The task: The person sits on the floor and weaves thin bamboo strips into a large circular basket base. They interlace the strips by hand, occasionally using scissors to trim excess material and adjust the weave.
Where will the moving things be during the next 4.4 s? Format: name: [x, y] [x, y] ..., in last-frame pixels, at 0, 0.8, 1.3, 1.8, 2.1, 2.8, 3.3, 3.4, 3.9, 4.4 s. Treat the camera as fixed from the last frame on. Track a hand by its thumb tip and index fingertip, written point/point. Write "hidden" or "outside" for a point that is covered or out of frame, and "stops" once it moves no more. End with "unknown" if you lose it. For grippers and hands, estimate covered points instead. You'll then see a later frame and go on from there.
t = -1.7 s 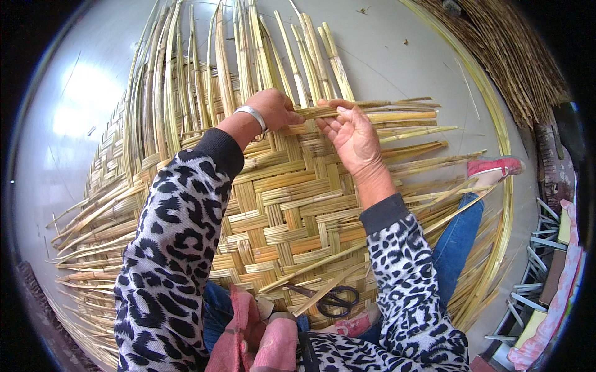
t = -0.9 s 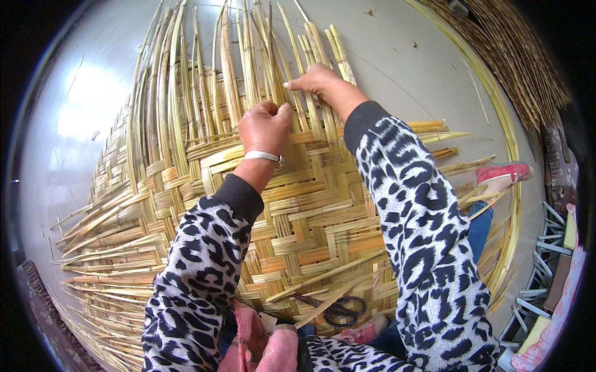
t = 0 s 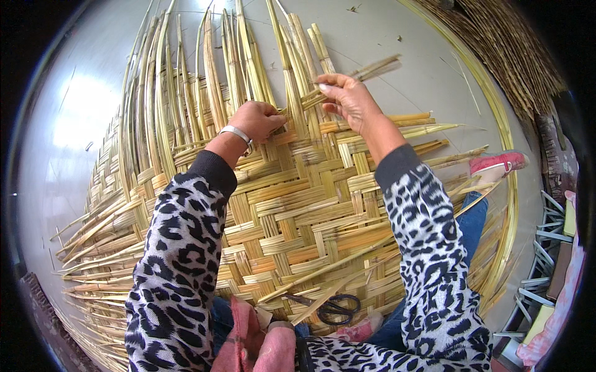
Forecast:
brownish bamboo strip: [321, 95] [337, 118] [352, 110] [321, 77] [307, 87] [348, 101] [346, 104] [350, 106] [353, 114] [343, 120]
left hand: [283, 118]/[277, 119] [272, 145]/[269, 133] [327, 119]/[316, 115] [320, 104]/[310, 105] [313, 104]/[304, 107] [322, 113]/[311, 110] [321, 114]/[312, 110] [317, 109]/[311, 103] [314, 140]/[314, 121] [255, 142]/[231, 116]
right hand: [320, 85]/[317, 82] [348, 112]/[344, 109] [360, 115]/[358, 109] [333, 95]/[340, 89] [331, 90]/[331, 86] [357, 93]/[358, 92] [359, 101]/[358, 96] [362, 103]/[361, 99] [368, 111]/[367, 105] [299, 139]/[306, 112]

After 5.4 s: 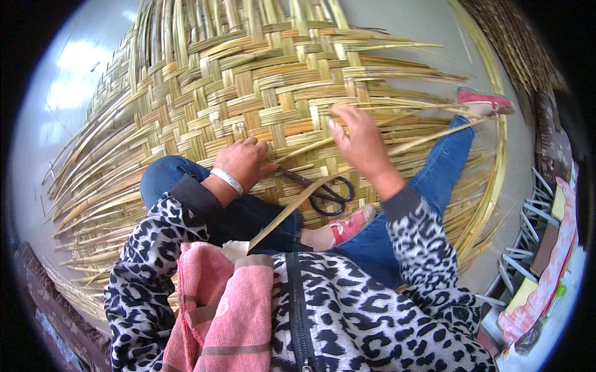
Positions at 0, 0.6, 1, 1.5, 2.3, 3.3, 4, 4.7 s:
long tan bamboo strip: [340, 174] [309, 148] [363, 145] [366, 155] [399, 164] outside [175, 154] [136, 142]
thin yellow bamboo strip: [321, 143] [341, 141] [348, 146] [324, 138] [346, 162] hidden [302, 155] [302, 155]
left hand: [271, 166]/[259, 156] [276, 166]/[269, 161] [250, 182]/[249, 176] [204, 198]/[204, 197] [269, 269]/[278, 247] [221, 204]/[273, 180] [261, 198]/[268, 190] [145, 149]/[151, 143]
right hand: [336, 125]/[334, 109] [301, 157]/[294, 172] [360, 168]/[347, 164] [399, 150]/[378, 142] [415, 154]/[403, 169] [288, 229]/[277, 226] [295, 217]/[302, 220] [364, 182]/[371, 181]

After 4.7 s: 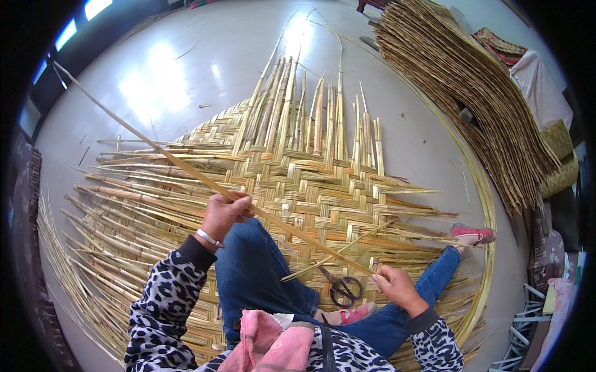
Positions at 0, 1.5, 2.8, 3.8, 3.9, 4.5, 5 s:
long tan bamboo strip: [219, 189] [432, 189] [482, 125] [425, 152] [419, 153] [381, 212] [404, 217]
pale yellow bamboo strip: [259, 88] [255, 93] [449, 69] [421, 116] [416, 123] [399, 183] [416, 198]
left hand: [248, 198]/[249, 197] [248, 131]/[239, 134] [402, 79]/[400, 80] [355, 117]/[349, 96] [362, 150]/[353, 138] [336, 256]/[335, 266] [340, 284]/[340, 282]
right hand: [374, 278]/[378, 280] [429, 258]/[426, 264] [468, 130]/[457, 116] [412, 166]/[393, 158] [399, 178]/[382, 169] [382, 203]/[370, 199] [393, 228]/[385, 223]

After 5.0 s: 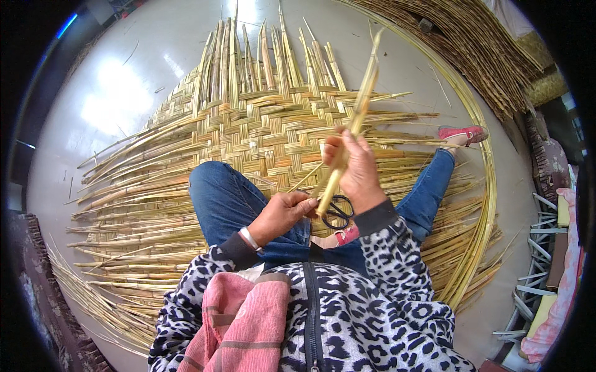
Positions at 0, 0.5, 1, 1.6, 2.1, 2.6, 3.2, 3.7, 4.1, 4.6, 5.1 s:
black scissors: [334, 210] [334, 210] [334, 210] [315, 174] [293, 166] [293, 166] [293, 166] [293, 166] [291, 170] [288, 182] [319, 180]
long tan bamboo strip: [359, 116] [516, 206] [479, 221] [452, 163] [421, 126] [386, 115] [304, 106] [326, 114] stops
pale yellow bamboo strip: [363, 93] [511, 209] [478, 216] [453, 156] [422, 111] [386, 113] [304, 105] [326, 112] stops
left hand: [314, 204]/[316, 203] [293, 181]/[296, 179] [289, 146]/[307, 121] [305, 172]/[304, 168] [367, 120]/[354, 137] [273, 96]/[268, 105] [167, 165]/[166, 168] [169, 168]/[167, 171] [164, 169]/[163, 172] [235, 93]/[236, 90] [289, 69]/[280, 67]
right hand: [350, 130]/[341, 128] [498, 223]/[494, 215] [471, 233]/[466, 224] [456, 157]/[450, 149] [382, 116]/[376, 114] [420, 108]/[413, 105] [343, 92]/[340, 94] [338, 113]/[338, 121] [294, 176]/[292, 170] [301, 181]/[299, 175] [319, 179]/[324, 177]

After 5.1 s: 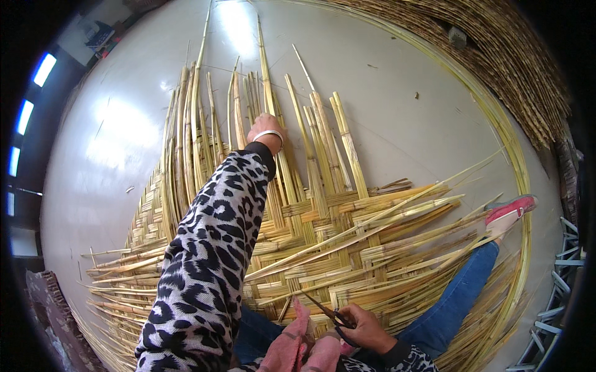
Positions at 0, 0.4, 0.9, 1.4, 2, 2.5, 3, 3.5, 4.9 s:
black scissors: [333, 316] [356, 263] [309, 101] [287, 104] [300, 131] [297, 297] [303, 301] stops
long yellow-green bamboo strip: [266, 84] [258, 58] outside outside outside [405, 327] [387, 351] [380, 223] [209, 172]
left hand: [284, 131]/[270, 128] [269, 85]/[268, 91] [221, 36]/[226, 38] [220, 54]/[225, 51] [247, 60]/[258, 54] [211, 293]/[213, 288] [112, 266]/[115, 265] [132, 219]/[125, 208] [186, 190]/[182, 199]
right hand: [332, 328]/[339, 314] [343, 285]/[357, 263] [296, 145]/[339, 92] [277, 122]/[299, 86] [297, 157]/[311, 129] [295, 340]/[297, 324] [326, 328]/[321, 311] [359, 207]/[355, 203] [205, 181]/[211, 176]

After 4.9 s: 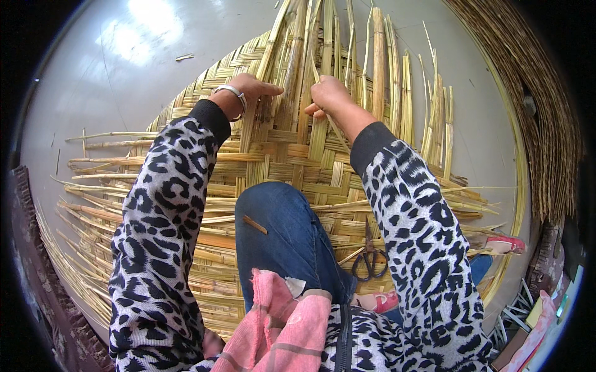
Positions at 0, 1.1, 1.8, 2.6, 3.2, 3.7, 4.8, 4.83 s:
long yellow-green bamboo strip: [319, 84] [331, 65] [248, 90] [233, 128] [236, 127] [259, 127] [317, 127] [318, 128]
left hand: [282, 88]/[266, 96] [284, 56]/[295, 68] [219, 83]/[224, 81] [214, 113]/[217, 118] [213, 115]/[213, 122] [218, 123]/[221, 133] [337, 118]/[327, 118] [336, 117]/[326, 117]
right hand: [316, 90]/[315, 89] [322, 86]/[315, 88] [322, 109]/[323, 108] [321, 127]/[333, 128] [317, 127]/[330, 127] [336, 133]/[346, 126] [392, 104]/[400, 100] [391, 105]/[398, 102]

